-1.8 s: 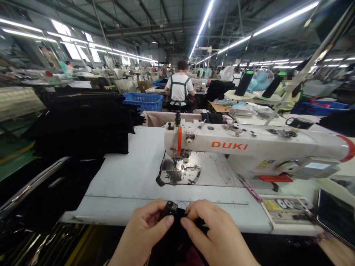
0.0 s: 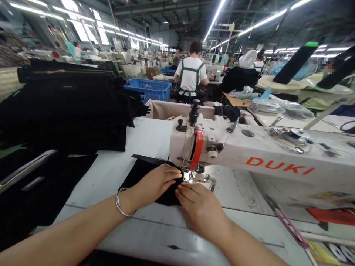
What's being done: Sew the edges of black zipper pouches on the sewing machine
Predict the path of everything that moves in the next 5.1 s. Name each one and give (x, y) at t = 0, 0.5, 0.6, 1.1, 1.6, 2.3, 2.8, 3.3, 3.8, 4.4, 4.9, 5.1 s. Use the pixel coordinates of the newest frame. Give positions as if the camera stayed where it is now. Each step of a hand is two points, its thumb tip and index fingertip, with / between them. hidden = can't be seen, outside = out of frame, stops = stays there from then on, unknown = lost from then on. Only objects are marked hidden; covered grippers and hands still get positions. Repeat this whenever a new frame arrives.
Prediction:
black zipper pouch: (151, 182) (150, 181) (150, 179) (152, 179) (152, 179) (155, 174) (154, 173) (157, 164) (158, 156) (145, 199) (149, 216) (150, 217)
left hand: (175, 181)/(183, 177) (175, 180)/(183, 178) (175, 185)/(183, 178) (172, 197)/(181, 190) (171, 198)/(183, 194) (175, 198)/(184, 197) (172, 199)/(180, 199) (176, 187)/(182, 187) (180, 172)/(181, 174) (174, 181)/(182, 181) (171, 186)/(180, 186) (173, 184)/(184, 184)
right hand: (182, 202)/(174, 192) (180, 201)/(173, 192) (182, 206)/(175, 194) (195, 182)/(195, 182) (183, 209)/(181, 212) (185, 207)/(180, 206) (187, 207)/(181, 204) (186, 203)/(180, 190) (187, 201)/(180, 188) (187, 199)/(179, 189) (187, 203)/(177, 193) (187, 203)/(177, 194)

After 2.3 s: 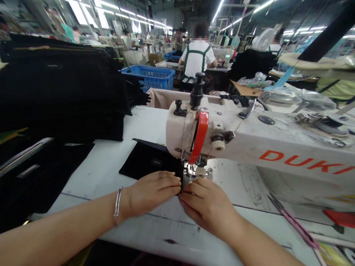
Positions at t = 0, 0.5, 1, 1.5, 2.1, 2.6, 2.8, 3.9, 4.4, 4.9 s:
black zipper pouch: (153, 166) (152, 165) (155, 156) (156, 147) (142, 192) (145, 209) (147, 210) hidden hidden (159, 204)
left hand: (173, 192)/(183, 191) (171, 192)/(179, 193) (175, 180)/(181, 180) (179, 165)/(181, 167) (173, 174)/(182, 174) (169, 178)/(180, 179) (172, 177)/(184, 177) unknown
right hand: (184, 201)/(179, 200) (186, 202)/(180, 199) (186, 197)/(179, 183) (186, 195)/(179, 181) (186, 193)/(179, 182) (186, 197)/(175, 187) (186, 197)/(175, 187) unknown

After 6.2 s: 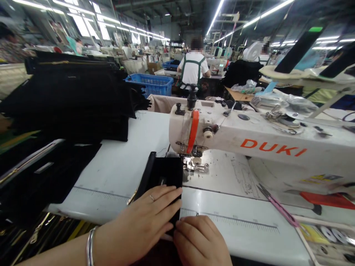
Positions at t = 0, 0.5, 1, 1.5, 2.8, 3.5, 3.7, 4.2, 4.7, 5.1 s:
black zipper pouch: (161, 191) (162, 178) (164, 161) (166, 148) (151, 174) (153, 175) (154, 176) (154, 167) (158, 156) (161, 155)
left hand: (174, 224)/(182, 209) (166, 218)/(174, 221) (171, 189)/(179, 189) (174, 169)/(182, 170) (172, 195)/(175, 177) (170, 195)/(182, 182) (174, 198)/(183, 182) (174, 190)/(183, 179) (178, 173)/(182, 169) (177, 171)/(180, 171)
right hand: (180, 235)/(174, 235) (182, 216)/(176, 213) (184, 197)/(177, 188) (188, 180)/(182, 171) (190, 178)/(183, 172) (194, 182)/(184, 182) (194, 185)/(183, 185) (193, 184)/(180, 176) (194, 178)/(186, 171) (193, 172)/(198, 179)

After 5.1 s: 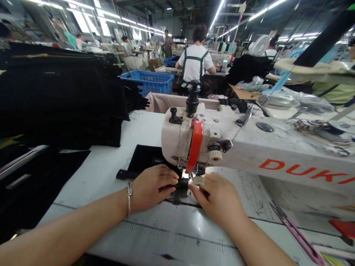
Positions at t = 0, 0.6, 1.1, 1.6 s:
left hand: (175, 184)/(178, 184) (177, 182)/(179, 185) (178, 175)/(180, 177) (177, 174)/(179, 176)
right hand: (194, 186)/(199, 194) (190, 188)/(182, 185) (192, 185)/(183, 178) (193, 185)/(182, 177)

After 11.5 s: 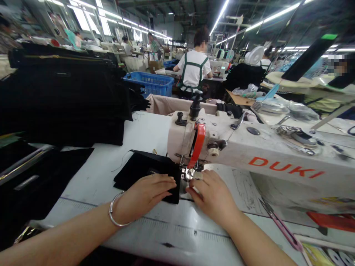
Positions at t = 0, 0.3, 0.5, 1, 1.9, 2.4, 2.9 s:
black zipper pouch: (149, 176) (149, 176) (148, 174) (151, 169) (154, 158) (155, 151) (144, 188)
right hand: (189, 189)/(190, 187) (179, 210)/(177, 211) (178, 210)/(176, 211) (180, 208)/(175, 206) (184, 197)/(177, 187) (184, 194)/(177, 185) (185, 195)/(177, 188)

